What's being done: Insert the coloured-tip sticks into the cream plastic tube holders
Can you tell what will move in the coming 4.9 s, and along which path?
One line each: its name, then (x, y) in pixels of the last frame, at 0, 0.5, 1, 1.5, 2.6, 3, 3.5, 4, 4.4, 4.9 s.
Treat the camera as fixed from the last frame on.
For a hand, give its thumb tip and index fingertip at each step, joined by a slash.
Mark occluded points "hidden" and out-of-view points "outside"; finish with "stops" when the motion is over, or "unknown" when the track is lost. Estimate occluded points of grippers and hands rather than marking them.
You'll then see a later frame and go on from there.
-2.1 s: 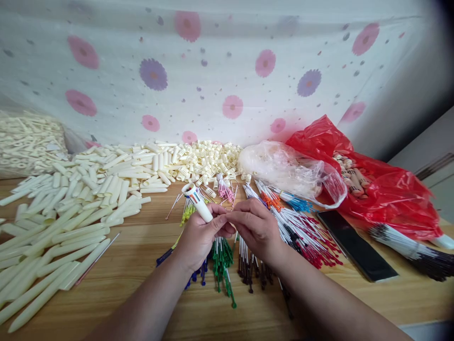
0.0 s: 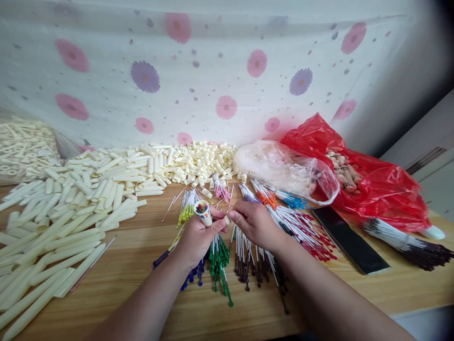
cream tube holder filled with coloured sticks: (204, 214) (204, 213) (206, 218) (212, 218) (218, 221) (219, 215) (220, 218) (223, 219) (229, 217) (230, 221)
cream end cap with stem: hidden hidden hidden (244, 201) (237, 218) (240, 213) (243, 218) (240, 214) (239, 200) (241, 202)
left hand: (226, 219)/(224, 219) (228, 219)/(225, 219) (226, 220)/(224, 221) (214, 216)/(220, 207) (211, 220)/(215, 223) (223, 219)/(219, 208) (222, 222)/(221, 220) (227, 225)/(217, 228) (231, 223)/(230, 233) (236, 227)/(235, 237)
right hand: (228, 213)/(234, 223) (230, 213)/(234, 222) (229, 215)/(233, 222) (252, 205)/(253, 209) (243, 220)/(246, 223) (246, 216)/(248, 218) (250, 223)/(251, 222) (243, 214)/(246, 221) (240, 205)/(242, 198) (240, 213)/(243, 198)

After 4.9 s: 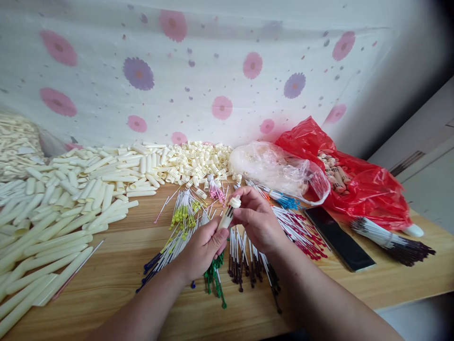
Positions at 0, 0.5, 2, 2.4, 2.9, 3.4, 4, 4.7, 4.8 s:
cream tube holder filled with coloured sticks: (224, 222) (222, 219) (229, 232) (225, 231) (222, 230) (228, 241) (224, 243) (227, 244) (228, 243)
cream end cap with stem: (236, 203) (231, 199) (241, 208) (235, 205) (232, 203) (239, 212) (235, 212) (239, 213) (239, 211)
left hand: (230, 228)/(229, 238) (223, 223)/(226, 240) (229, 229)/(236, 242) (225, 225)/(233, 240) (221, 223)/(230, 242) (232, 232)/(235, 245) (228, 231)/(236, 243) (234, 231)/(236, 241) (234, 231)/(237, 241)
right hand: (234, 214)/(237, 199) (236, 206)/(230, 192) (242, 200)/(245, 202) (231, 217)/(237, 200) (236, 205)/(231, 205) (238, 199)/(244, 208) (229, 222)/(230, 209) (234, 225)/(235, 203) (236, 224)/(235, 201)

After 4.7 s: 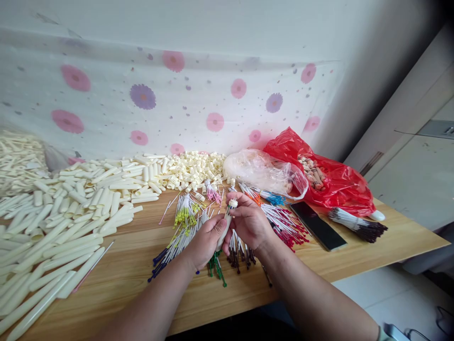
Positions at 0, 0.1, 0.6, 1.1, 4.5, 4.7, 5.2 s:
cream tube holder filled with coloured sticks: (225, 228) (225, 227) (223, 226) (226, 227) outside stops
pink-tipped stick: (165, 212) (165, 212) (165, 212) (165, 212) (166, 210) (164, 204) (183, 206)
left hand: (230, 218)/(232, 228) (229, 218)/(233, 228) (224, 214)/(231, 227) (230, 220)/(234, 230) (158, 219)/(159, 223) (155, 216)/(157, 219) (175, 214)/(173, 219)
right hand: (229, 212)/(229, 196) (231, 212)/(229, 195) (230, 204)/(227, 190) (239, 203)/(235, 199) (198, 191)/(200, 191) (196, 191)/(200, 193) (202, 182)/(206, 186)

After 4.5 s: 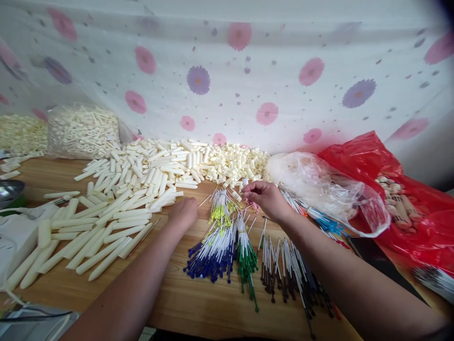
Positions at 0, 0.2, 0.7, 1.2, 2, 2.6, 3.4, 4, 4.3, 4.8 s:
pink-tipped stick: (204, 201) (205, 196) (229, 211) (227, 213) (197, 199) (202, 209) stops
pink-tipped stick: (145, 239) (145, 239) (145, 239) (145, 239) hidden hidden hidden hidden hidden (165, 217)
left hand: (196, 207)/(196, 211) (196, 206)/(196, 209) (219, 215)/(215, 220) (214, 218)/(211, 224) (192, 208)/(192, 206) (158, 222)/(156, 228) (153, 220)/(161, 223) (161, 217)/(160, 219) (164, 215)/(163, 219) (169, 206)/(166, 209)
right hand: (244, 195)/(244, 194) (243, 195)/(245, 198) (255, 190)/(255, 194) (250, 194)/(251, 195) (209, 183)/(203, 178) (207, 205)/(205, 209) (230, 209)/(226, 211) (238, 210)/(237, 211) stops

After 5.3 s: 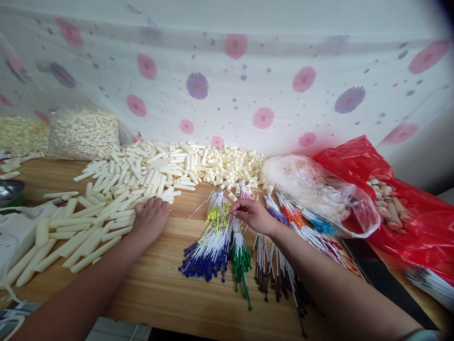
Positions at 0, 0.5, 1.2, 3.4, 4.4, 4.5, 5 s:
pink-tipped stick: (190, 209) (227, 200) (221, 201) hidden hidden hidden hidden
empty cream tube holder: hidden hidden hidden hidden (191, 193) (197, 192) (211, 201)
left hand: (164, 209)/(166, 212) (220, 200)/(222, 199) (222, 202)/(218, 202) (211, 204)/(212, 208) (199, 186)/(200, 188) (203, 188)/(207, 191) (216, 201)/(220, 198)
right hand: (231, 215)/(234, 214) (234, 191)/(238, 193) (221, 201)/(225, 201) (272, 255)/(258, 252) (222, 185)/(216, 181) (234, 176)/(226, 173) (232, 178)/(226, 170)

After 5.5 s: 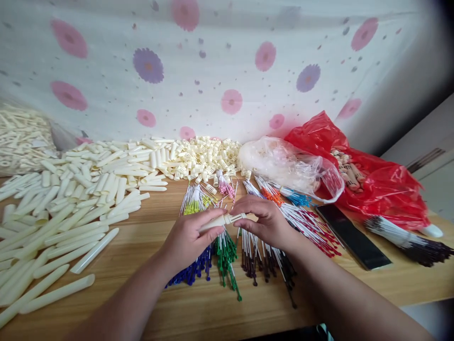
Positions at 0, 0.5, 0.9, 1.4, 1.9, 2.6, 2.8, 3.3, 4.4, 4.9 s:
empty cream tube holder: (213, 224) (216, 224) (216, 221) (214, 220) (213, 221) (215, 220) (216, 220) (219, 217) (218, 221) (223, 230)
left hand: (221, 228)/(227, 214) (223, 230)/(228, 214) (220, 225)/(226, 212) (216, 224)/(223, 212) (217, 225)/(224, 211) (218, 222)/(218, 221) (218, 222)/(217, 221) (220, 221)/(220, 216) (221, 225)/(221, 227) (229, 234)/(228, 239)
right hand: (234, 224)/(231, 217) (232, 226)/(229, 220) (233, 224)/(230, 213) (225, 218)/(227, 218) (229, 207)/(238, 222) (228, 210)/(236, 220) (229, 211)/(233, 216) (229, 214)/(229, 212) (233, 216)/(229, 217) (232, 220)/(238, 226)

